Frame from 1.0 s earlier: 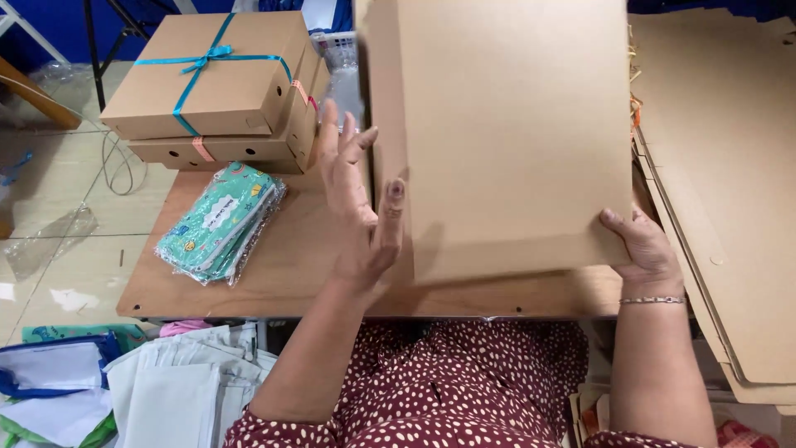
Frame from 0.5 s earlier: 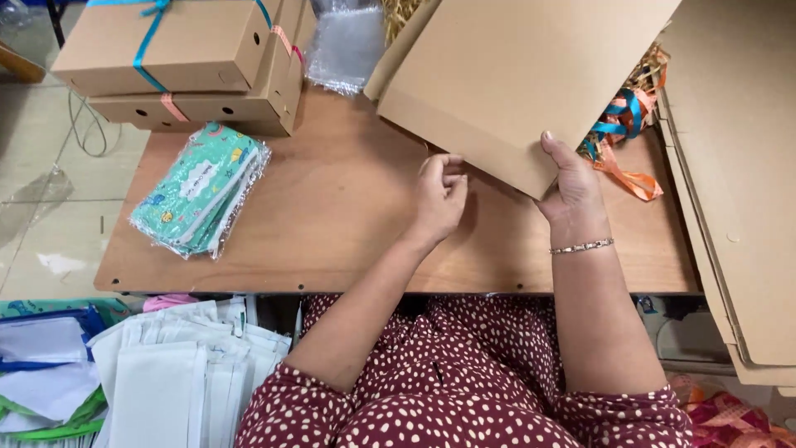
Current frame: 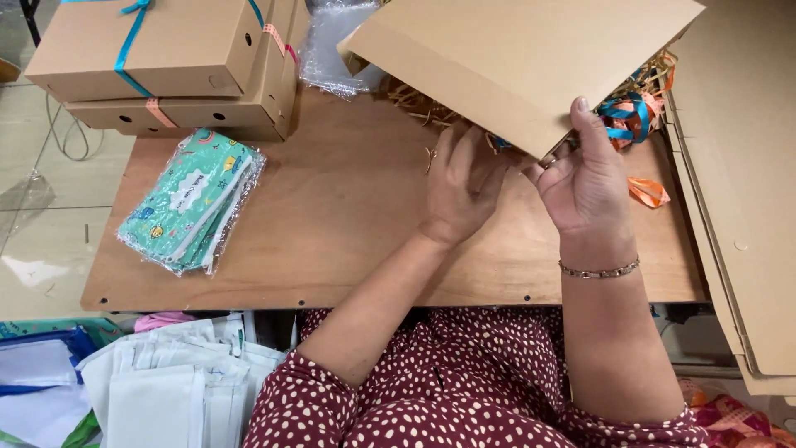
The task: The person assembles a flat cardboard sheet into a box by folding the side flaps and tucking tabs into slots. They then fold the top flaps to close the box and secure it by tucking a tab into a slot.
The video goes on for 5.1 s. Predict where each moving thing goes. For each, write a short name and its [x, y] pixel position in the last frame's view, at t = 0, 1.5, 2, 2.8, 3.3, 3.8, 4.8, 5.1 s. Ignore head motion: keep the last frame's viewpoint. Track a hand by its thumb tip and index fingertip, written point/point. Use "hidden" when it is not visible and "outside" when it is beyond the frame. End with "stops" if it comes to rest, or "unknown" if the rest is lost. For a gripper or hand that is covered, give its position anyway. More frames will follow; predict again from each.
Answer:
brown cardboard box without ribbon: [522, 60] outside outside outside outside [504, 3] [500, 8] outside
left hand: [502, 159]/[485, 130] [530, 44]/[507, 67] [541, 54]/[507, 68] [530, 68]/[527, 63] [520, 100]/[518, 102] [515, 90]/[524, 91] [543, 71]/[540, 69] [546, 66]/[545, 73]
right hand: [583, 106]/[562, 108] [562, 59]/[560, 54] [606, 62]/[603, 72] [562, 89]/[567, 82] [520, 104]/[522, 105] [541, 82]/[540, 80] [573, 50]/[578, 52] [568, 37]/[570, 36]

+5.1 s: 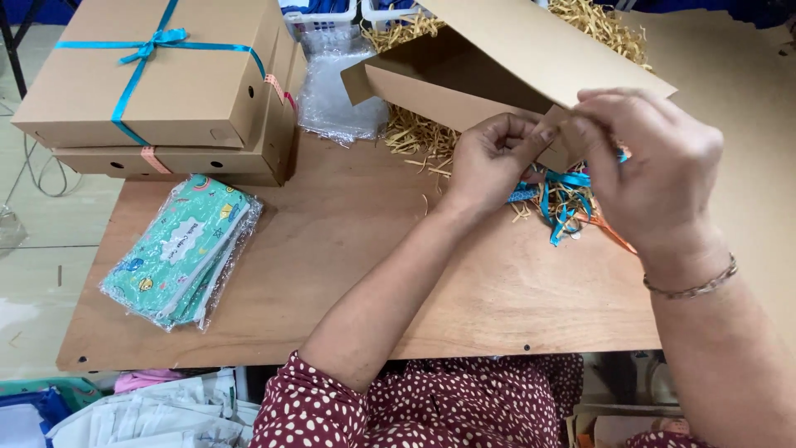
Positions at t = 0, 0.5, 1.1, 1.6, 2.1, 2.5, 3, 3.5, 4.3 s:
brown cardboard box without ribbon: [510, 65] [497, 63] [491, 54] [496, 64] [574, 55] [626, 75] [474, 156] [444, 163] [420, 168]
left hand: [551, 131]/[548, 136] [546, 136]/[544, 136] [553, 131]/[554, 135] [560, 135]/[557, 149] [659, 174]/[589, 90] [743, 226]/[670, 76] [589, 230]/[562, 229] [528, 231]/[519, 219] [507, 251]/[504, 252]
right hand: [578, 115]/[580, 114] [570, 123]/[563, 110] [598, 112]/[576, 94] [620, 98]/[588, 97] [762, 110]/[745, 74] [787, 160]/outside [590, 216]/[595, 202] [550, 234]/[555, 230] [518, 248]/[514, 244]

